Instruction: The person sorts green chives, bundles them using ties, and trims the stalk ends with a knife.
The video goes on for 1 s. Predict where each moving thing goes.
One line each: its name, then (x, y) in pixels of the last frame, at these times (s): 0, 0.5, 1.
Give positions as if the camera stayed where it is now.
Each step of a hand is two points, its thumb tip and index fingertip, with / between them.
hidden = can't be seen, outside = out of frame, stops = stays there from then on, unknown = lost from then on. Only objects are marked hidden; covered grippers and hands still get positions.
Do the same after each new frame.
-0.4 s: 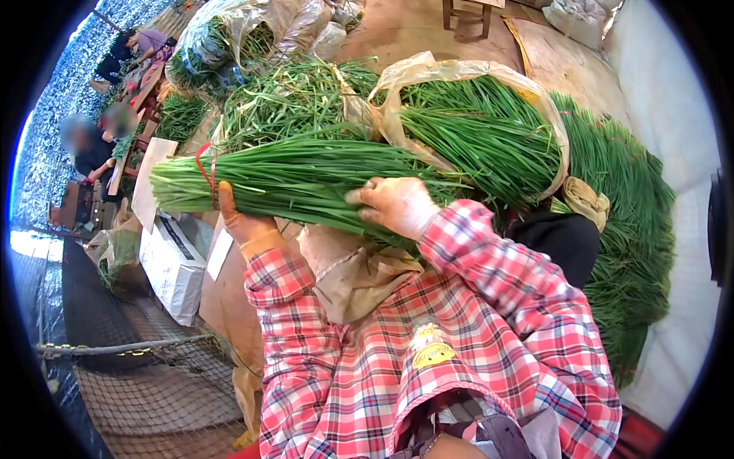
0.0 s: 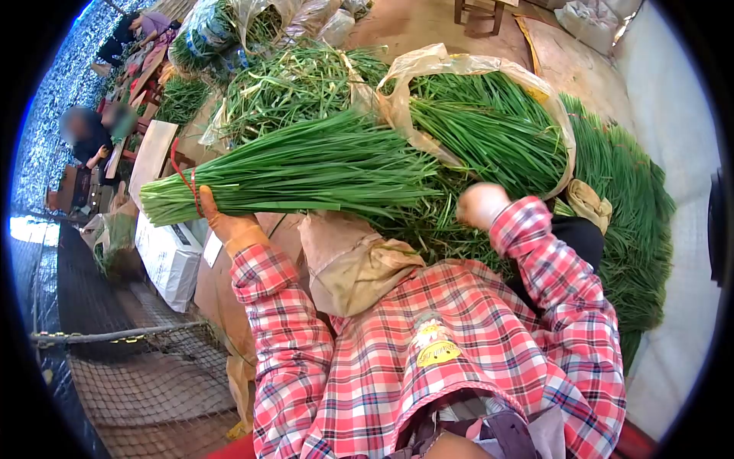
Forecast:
bundle of green chives with red tie: (287, 174) (300, 166) (523, 170)
left hand: (204, 187)/(209, 171) (189, 218)/(188, 188) (505, 187)/(525, 163)
right hand: (464, 209)/(465, 209) (471, 239)/(469, 233) (532, 186)/(452, 208)

